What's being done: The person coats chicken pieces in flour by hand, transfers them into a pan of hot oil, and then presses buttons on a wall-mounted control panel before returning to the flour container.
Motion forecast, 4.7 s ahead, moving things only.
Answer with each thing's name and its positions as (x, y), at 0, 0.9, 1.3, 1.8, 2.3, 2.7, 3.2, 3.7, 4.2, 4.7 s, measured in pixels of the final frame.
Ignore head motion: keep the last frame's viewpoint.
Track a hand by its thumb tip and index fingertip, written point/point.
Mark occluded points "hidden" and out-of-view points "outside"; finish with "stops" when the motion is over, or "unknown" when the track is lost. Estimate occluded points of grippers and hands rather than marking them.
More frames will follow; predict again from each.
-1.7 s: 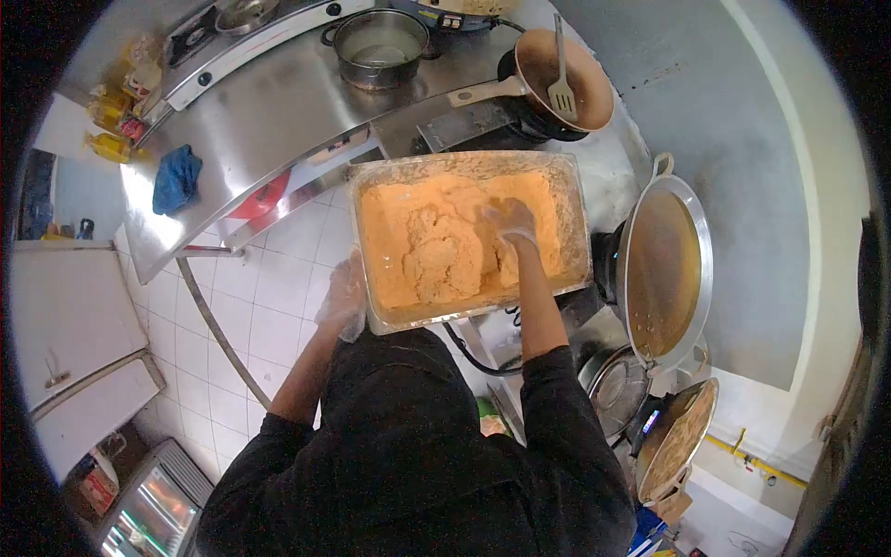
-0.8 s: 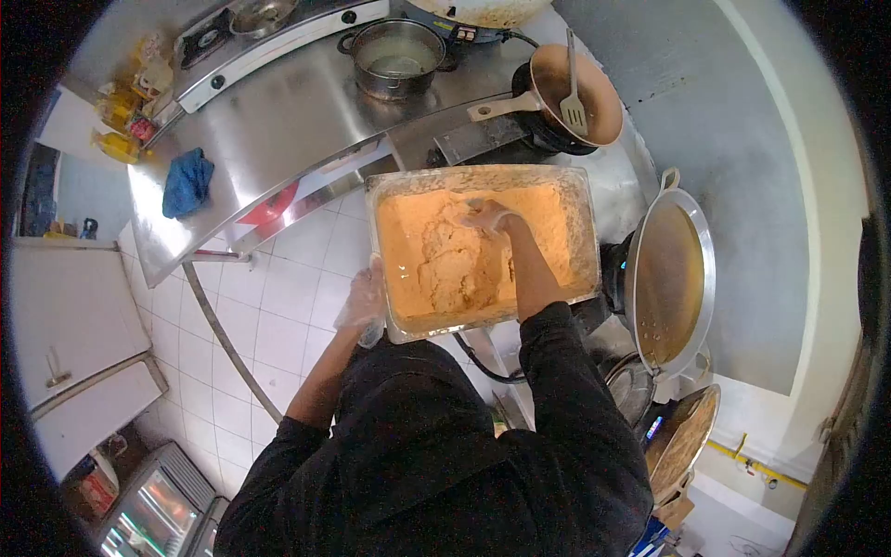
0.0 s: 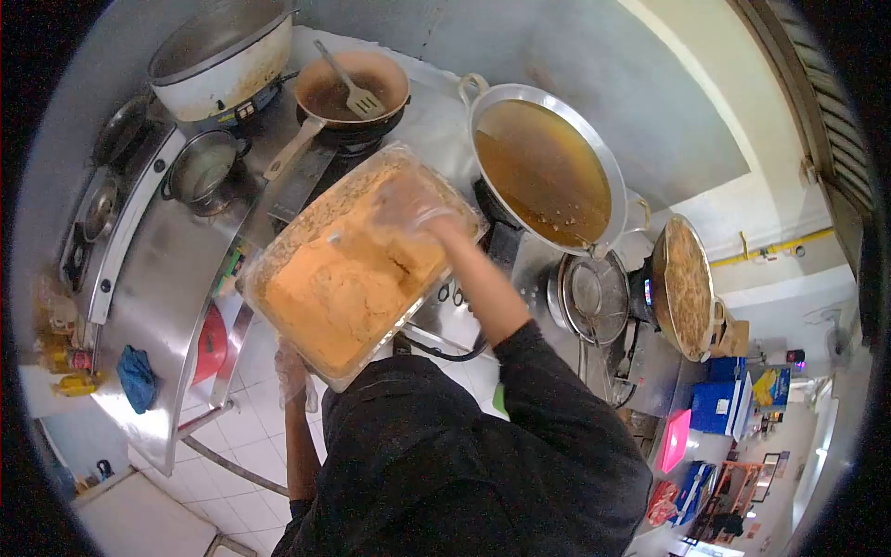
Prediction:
flour-coated chicken piece: (394, 209) (547, 169) (535, 164) (535, 164) hidden hidden hidden hidden hidden hidden
flour-coated chicken piece: hidden hidden hidden hidden (387, 229) (483, 153) (526, 185) (524, 192) hidden hidden
flour-coated chicken piece: hidden hidden hidden hidden hidden hidden hidden hidden (417, 249) (504, 140)
right hand: (380, 217)/(386, 208) (554, 160)/(559, 154) (521, 142)/(522, 135) (401, 238)/(401, 229) (388, 227)/(387, 219) (488, 148)/(492, 136) (536, 170)/(537, 162) (394, 265)/(393, 257) (418, 253)/(419, 245) (506, 147)/(514, 135)

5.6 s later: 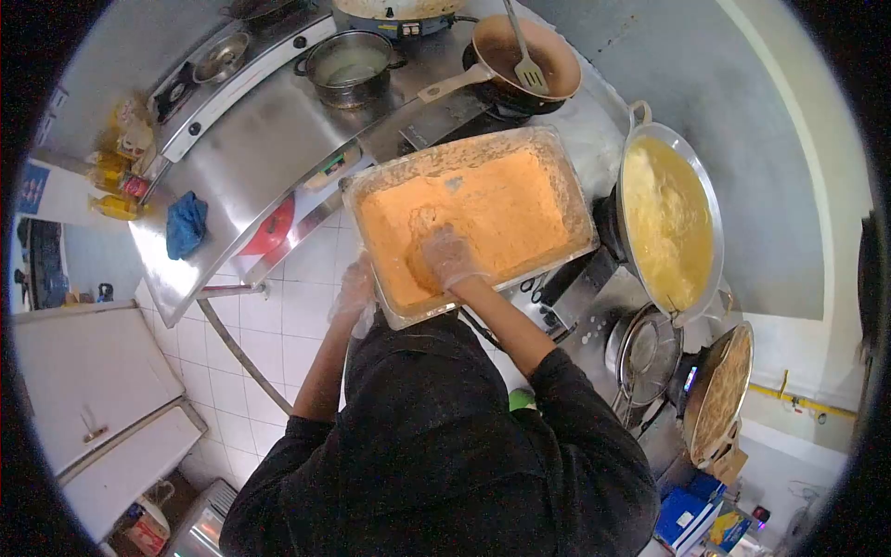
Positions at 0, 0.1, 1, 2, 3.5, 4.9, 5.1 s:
flour-coated chicken piece: (434, 237) (429, 240) (708, 221) hidden hidden hidden hidden
flour-coated chicken piece: hidden hidden hidden hidden (422, 238) (698, 198) (689, 221)
right hand: (432, 247)/(435, 243) (432, 252)/(435, 249) (698, 230)/(706, 227) (438, 239)/(454, 228) (417, 248)/(422, 226) (699, 190)/(703, 196) (695, 207)/(702, 212)

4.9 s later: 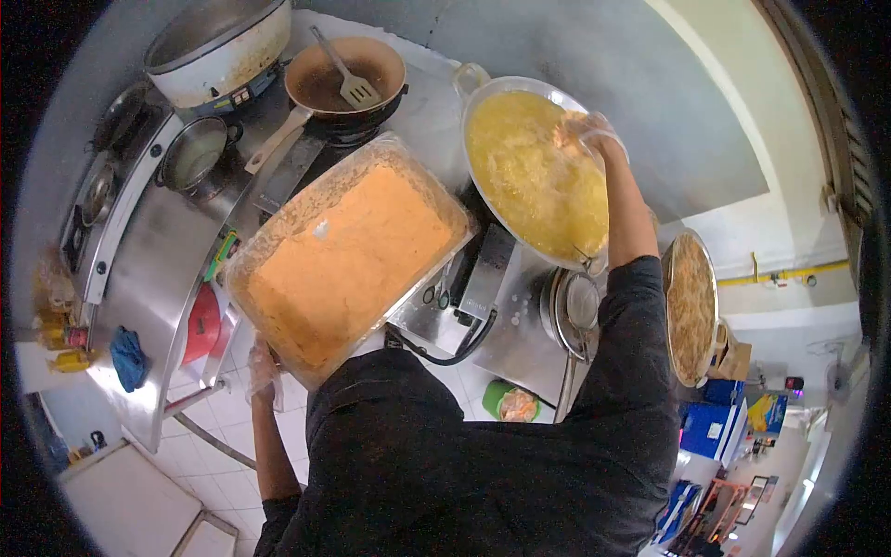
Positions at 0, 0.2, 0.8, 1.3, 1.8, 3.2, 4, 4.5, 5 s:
clear rectangular tub of orange flour: (345, 259) (345, 258) (344, 262) (343, 264) (341, 264) (340, 261) (337, 269) stops
flour-coated chicken piece: (568, 134) (574, 159) hidden hidden hidden hidden hidden hidden hidden
flour-coated chicken piece: hidden hidden hidden hidden (338, 298) (520, 131) hidden hidden hidden
right hand: (565, 126)/(574, 129) (574, 143)/(585, 144) (336, 269)/(336, 263) (334, 322)/(332, 311) (341, 305)/(337, 300) (525, 117)/(536, 117) (319, 327)/(327, 318) (339, 306)/(343, 297) (290, 300)/(289, 269)

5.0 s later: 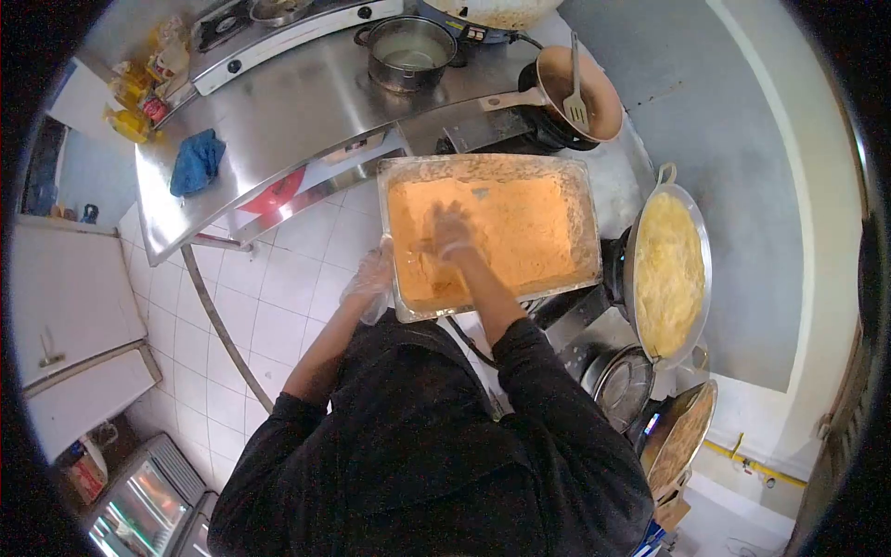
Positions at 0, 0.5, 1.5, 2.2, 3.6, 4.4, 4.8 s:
flour-coated chicken piece: (441, 220) (460, 213) (664, 232) hidden hidden hidden hidden
right hand: (425, 230)/(442, 205) (456, 224)/(466, 211) (677, 232)/(671, 230) (439, 229)/(441, 229) (452, 230)/(465, 221) (449, 227)/(450, 214) (444, 236)/(447, 221)

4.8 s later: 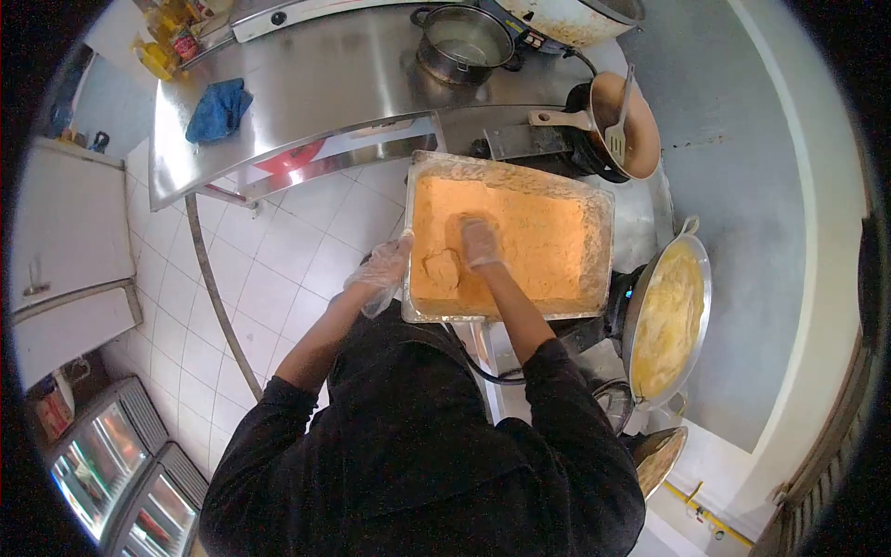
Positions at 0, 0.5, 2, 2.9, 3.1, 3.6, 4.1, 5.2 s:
flour-coated chicken piece: (441, 269) (441, 269) hidden (451, 272) (463, 270) (457, 260) (678, 327) hidden
right hand: (462, 238)/(467, 224) (476, 237)/(483, 230) (713, 302)/(717, 304) (449, 283)/(455, 268) (463, 269)/(471, 252) (450, 275)/(450, 257) (674, 336)/(683, 329) (475, 254)/(486, 258)

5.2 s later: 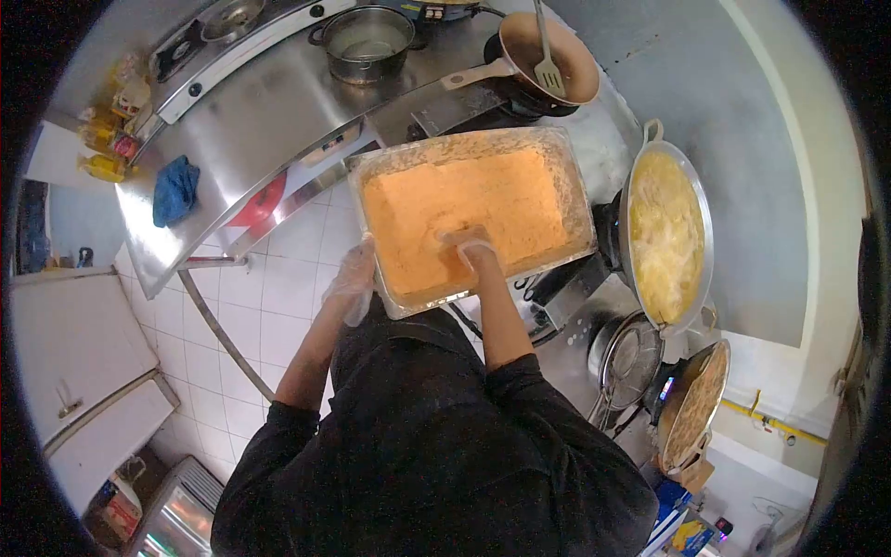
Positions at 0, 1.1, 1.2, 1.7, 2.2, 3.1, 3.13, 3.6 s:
flour-coated chicken piece: (451, 234) (658, 217) (668, 225) hidden hidden hidden hidden hidden
left hand: (370, 236)/(373, 249) (371, 238)/(381, 253) (372, 238)/(382, 253) (373, 241)/(378, 251) (372, 239)/(376, 252) (399, 272)/(393, 261) (398, 271)/(393, 260) (399, 272)/(397, 268)
right hand: (441, 234)/(456, 234) (668, 231)/(675, 225) (678, 229)/(684, 226) (657, 199)/(656, 197) (462, 237)/(467, 233) (443, 276)/(451, 276) (442, 275)/(450, 274) (420, 277)/(430, 270)

